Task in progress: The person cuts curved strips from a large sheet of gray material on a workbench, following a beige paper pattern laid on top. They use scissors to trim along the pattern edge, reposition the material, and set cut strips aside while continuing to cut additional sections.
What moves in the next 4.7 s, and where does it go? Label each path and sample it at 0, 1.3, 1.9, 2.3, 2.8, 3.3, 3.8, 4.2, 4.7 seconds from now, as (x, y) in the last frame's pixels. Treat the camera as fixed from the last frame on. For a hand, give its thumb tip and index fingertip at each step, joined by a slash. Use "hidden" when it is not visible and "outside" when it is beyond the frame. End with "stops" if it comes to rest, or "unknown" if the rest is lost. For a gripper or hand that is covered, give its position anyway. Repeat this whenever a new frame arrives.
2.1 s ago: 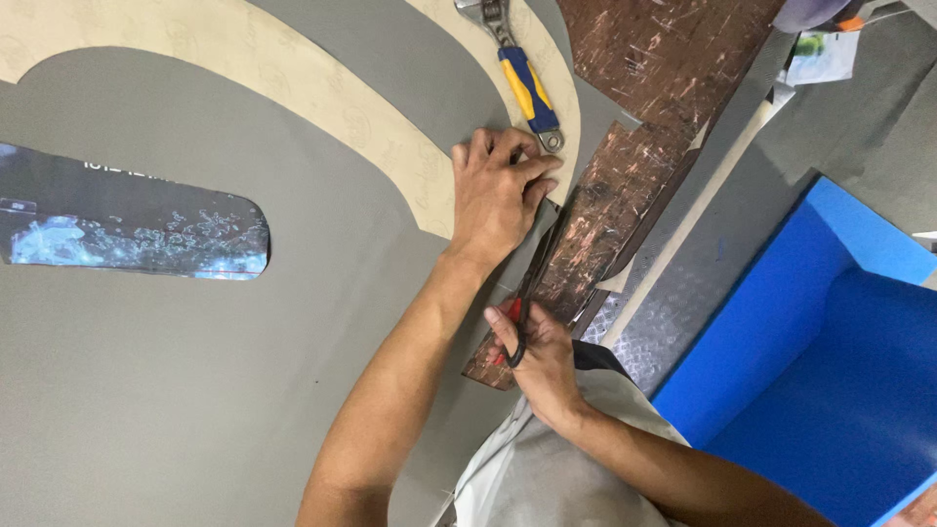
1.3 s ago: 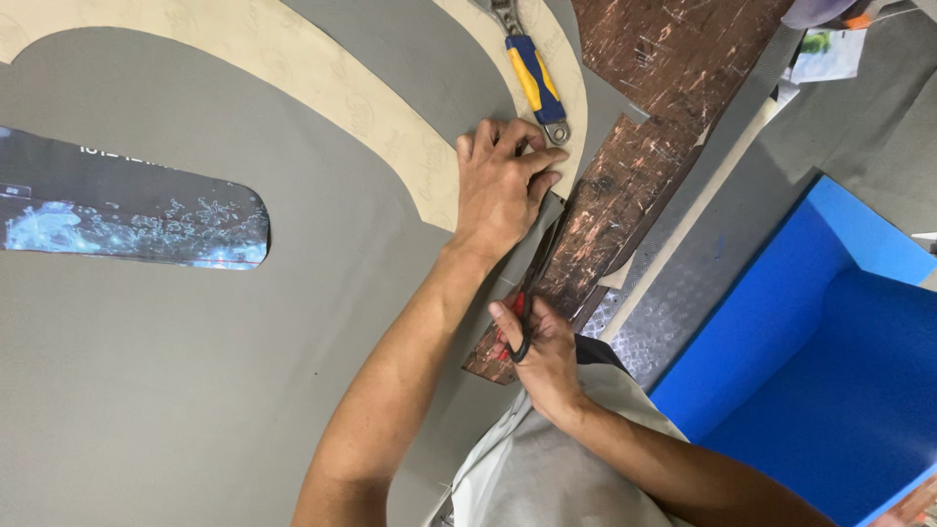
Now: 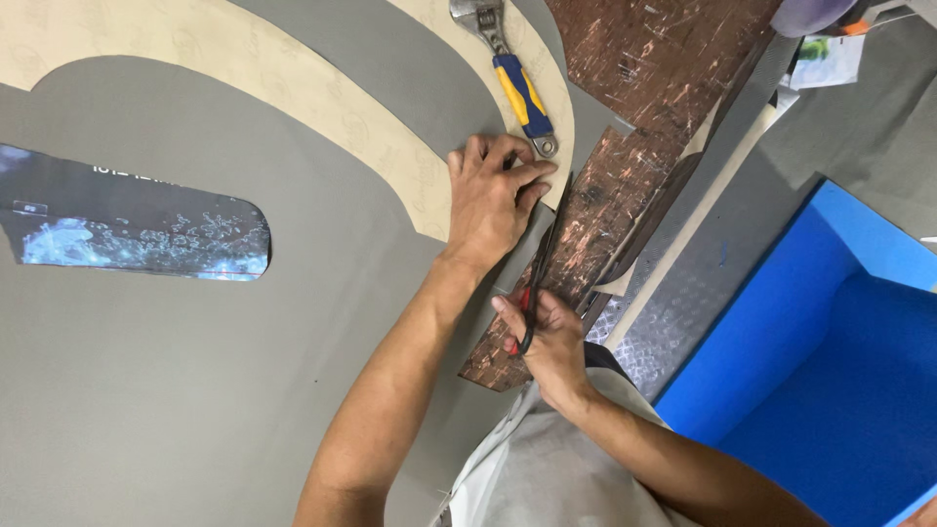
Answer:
red and black scissors: (537, 274) (552, 261) (564, 241) (572, 232) (588, 220) (602, 201) (610, 184) (608, 171) (605, 159)
left hand: (548, 191)/(552, 169) (546, 197)/(550, 169) (543, 195)/(547, 169) (542, 199)/(549, 172) (544, 201)/(550, 174) (547, 203)/(550, 175) (548, 206)/(550, 179) (546, 204)/(548, 178) (512, 155)/(507, 132)
right hand: (499, 304)/(507, 307) (514, 300)/(524, 300) (529, 285)/(540, 282) (540, 283)/(549, 277) (564, 280)/(573, 268) (583, 260)/(591, 252) (599, 246)/(606, 235) (605, 238)/(612, 221) (603, 224)/(612, 206)

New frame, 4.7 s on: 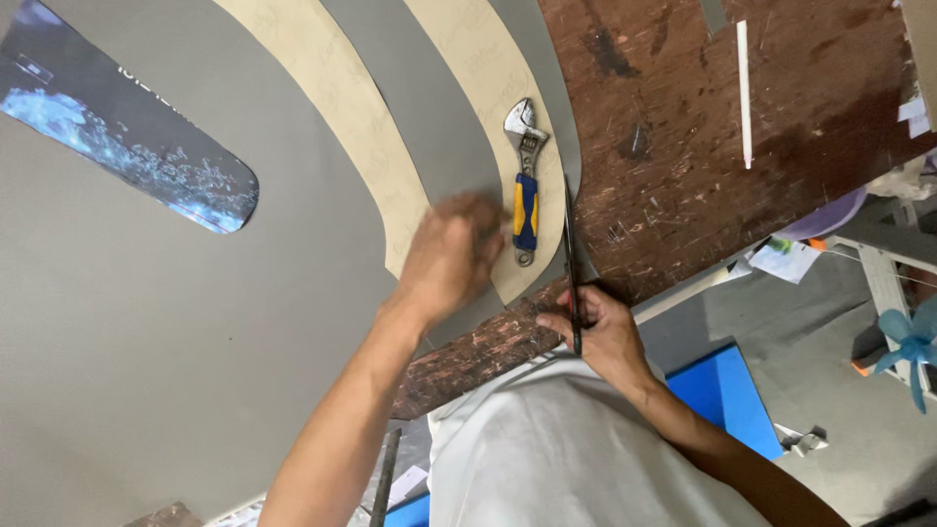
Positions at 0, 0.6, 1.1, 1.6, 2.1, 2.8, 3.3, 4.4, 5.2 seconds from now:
red and black scissors: (572, 271) (581, 256) (587, 239) (589, 215) (587, 195) (590, 179) (592, 162) (574, 115) (569, 98)
left hand: (498, 243)/(505, 221) (545, 195)/(540, 103) (542, 212)/(524, 131) (542, 213)/(525, 135) (541, 217)/(526, 146) (543, 220)/(527, 150) (545, 220)/(528, 151) (547, 227)/(532, 158) (444, 11)/outside
right hand: (543, 322)/(559, 309) (557, 307)/(571, 294) (564, 291)/(579, 279) (568, 271)/(583, 258) (568, 256)/(584, 242) (575, 243)/(589, 227) (581, 225)/(591, 210) (568, 182)/(583, 163) (563, 169)/(578, 149)

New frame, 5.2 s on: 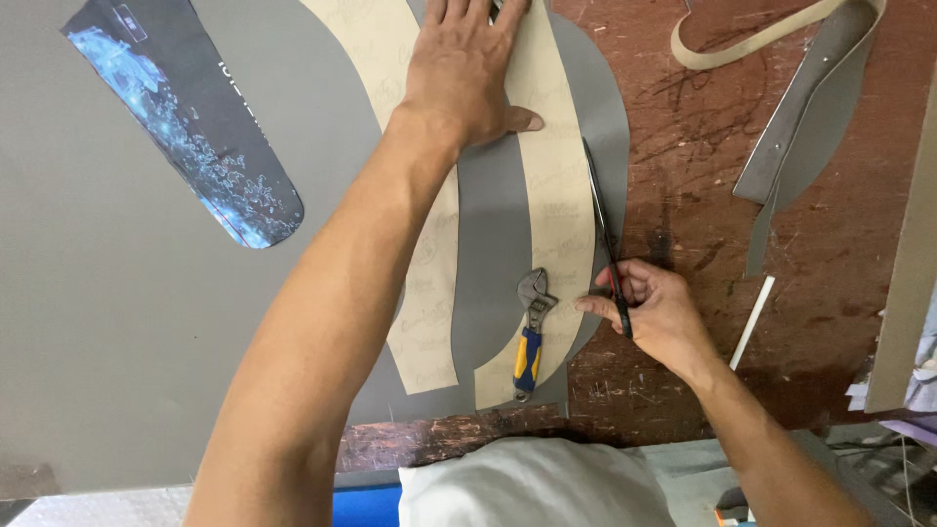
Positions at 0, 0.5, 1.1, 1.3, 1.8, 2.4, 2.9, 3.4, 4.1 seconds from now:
red and black scissors: (609, 246) (610, 239) (607, 217) (604, 197) (602, 177) (599, 154) (591, 137) (584, 122) (577, 101)
left hand: (538, 128)/outside (535, 135)/outside (536, 134)/outside (534, 136)/outside (538, 140)/outside (539, 142)/outside (538, 150)/outside stops
right hand: (579, 304)/(598, 290) (579, 297)/(596, 284) (583, 278)/(596, 264) (579, 263)/(595, 250) (578, 245)/(593, 230) (575, 222)/(591, 212) (566, 209)/(579, 195) (556, 193)/(570, 182) (546, 173)/(560, 162)

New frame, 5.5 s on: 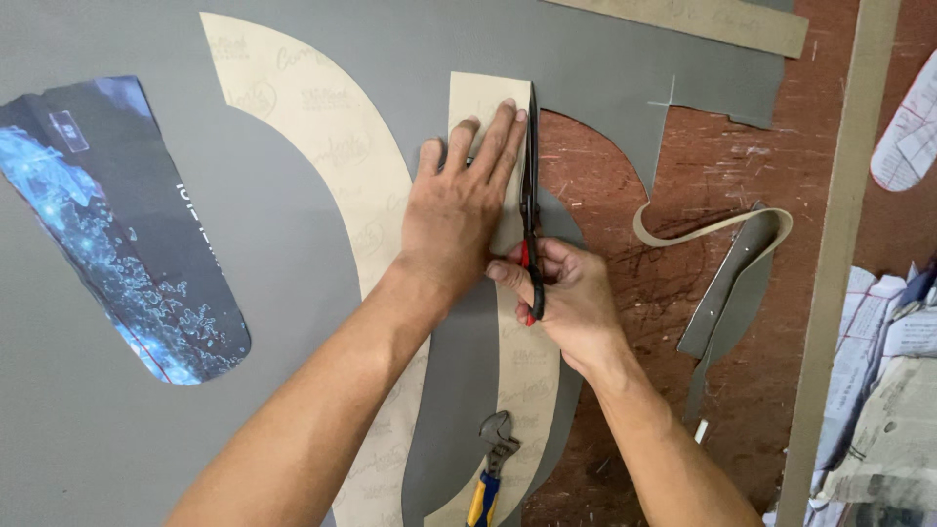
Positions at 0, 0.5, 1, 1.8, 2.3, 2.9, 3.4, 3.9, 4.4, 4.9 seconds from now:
red and black scissors: (530, 215) (526, 212) (618, 172) (643, 110) (615, 106) (596, 109) (697, 293) (723, 278) (738, 260) (756, 281)
adjustable wrench with blue and yellow handle: (490, 473) (490, 473) (490, 473) (490, 473) (490, 473) (490, 473) (490, 473) (490, 473) (487, 445) (489, 422)
round metal bearing: hidden hidden hidden hidden hidden hidden (466, 177) (504, 128) (508, 147) (508, 147)
long gray offcut strip with forked end: hidden hidden (572, 281) (572, 281) (572, 281) (572, 281) (599, 278) (628, 270) stops
left hand: (482, 256)/(514, 111) (474, 245)/(514, 115) (506, 299)/(520, 125) (506, 308)/(517, 133) (509, 307)/(520, 133) (510, 303)/(523, 130) (470, 215)/(487, 123) (544, 143)/(491, 50) (497, 477)/(479, 432) (492, 467)/(475, 425)
right hand: (492, 269)/(502, 266) (490, 268)/(499, 264) (643, 230)/(620, 220) (693, 167)/(666, 131) (670, 165)/(653, 129) (658, 169)/(650, 137) (712, 350)/(714, 326) (666, 309)/(701, 280) (686, 286)/(746, 274) (686, 288)/(762, 283)

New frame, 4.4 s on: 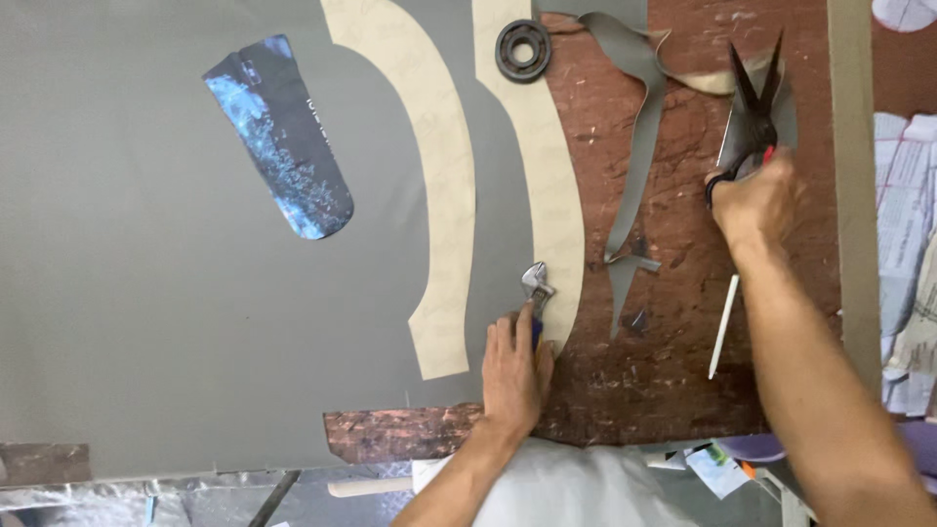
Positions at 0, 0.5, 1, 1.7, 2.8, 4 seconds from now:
red and black scissors: (754, 129) (770, 141) (831, 184) (610, 159) (486, 445) (430, 389)
adjustable wrench with blue and yellow handle: (534, 310) (541, 302) (544, 302) (577, 311) stops
rectangular metal plate: (735, 135) (737, 157) (758, 208) (556, 173) (564, 212) (564, 212)
left hand: (546, 342)/(526, 298) (546, 348)/(528, 307) (548, 347)/(523, 297) (557, 361)/(562, 308) (466, 390)/(476, 359) (495, 425)/(503, 388)
right hand: (709, 166)/(765, 142) (705, 162)/(779, 144) (776, 223)/(795, 203) (551, 184)/(593, 148) (464, 504)/(470, 488) (387, 400)/(389, 403)

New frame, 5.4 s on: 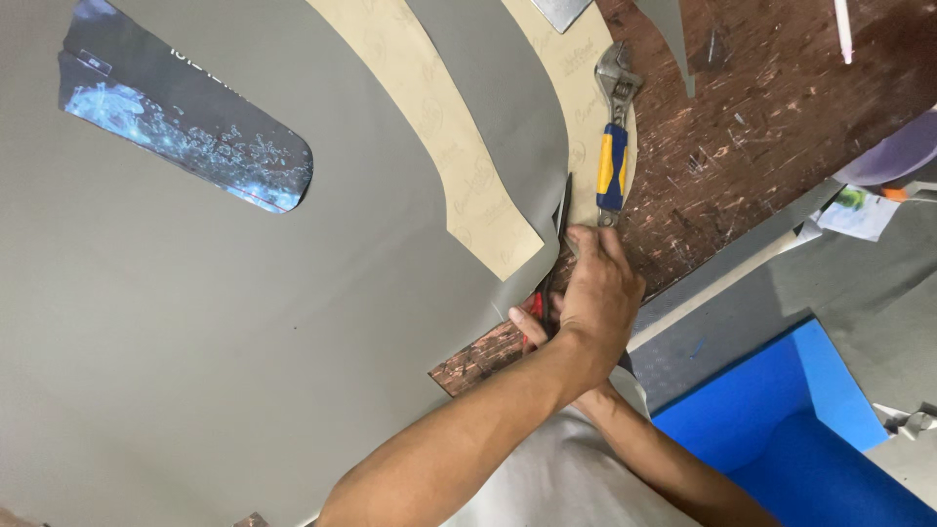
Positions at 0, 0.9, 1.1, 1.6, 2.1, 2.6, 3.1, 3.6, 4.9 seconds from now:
red and black scissors: (549, 275) (568, 250) (574, 242) (587, 235) (595, 211) (599, 181) (604, 166) (604, 148) (575, 77)
left hand: (587, 303)/(595, 276) (644, 194)/(621, 148) (648, 190)/(624, 147) (656, 186)/(630, 145) (653, 186)/(626, 153) (665, 175)/(637, 149) (669, 155)/(646, 123) (557, 159)/(531, 152) (571, 170)/(561, 171)
right hand: (513, 311)/(527, 315) (541, 307)/(558, 299) (550, 300)/(566, 294) (573, 295)/(584, 291) (588, 274)/(600, 266) (589, 247)/(602, 239) (599, 233)/(613, 226) (606, 211)/(612, 203) (587, 136)/(591, 133)

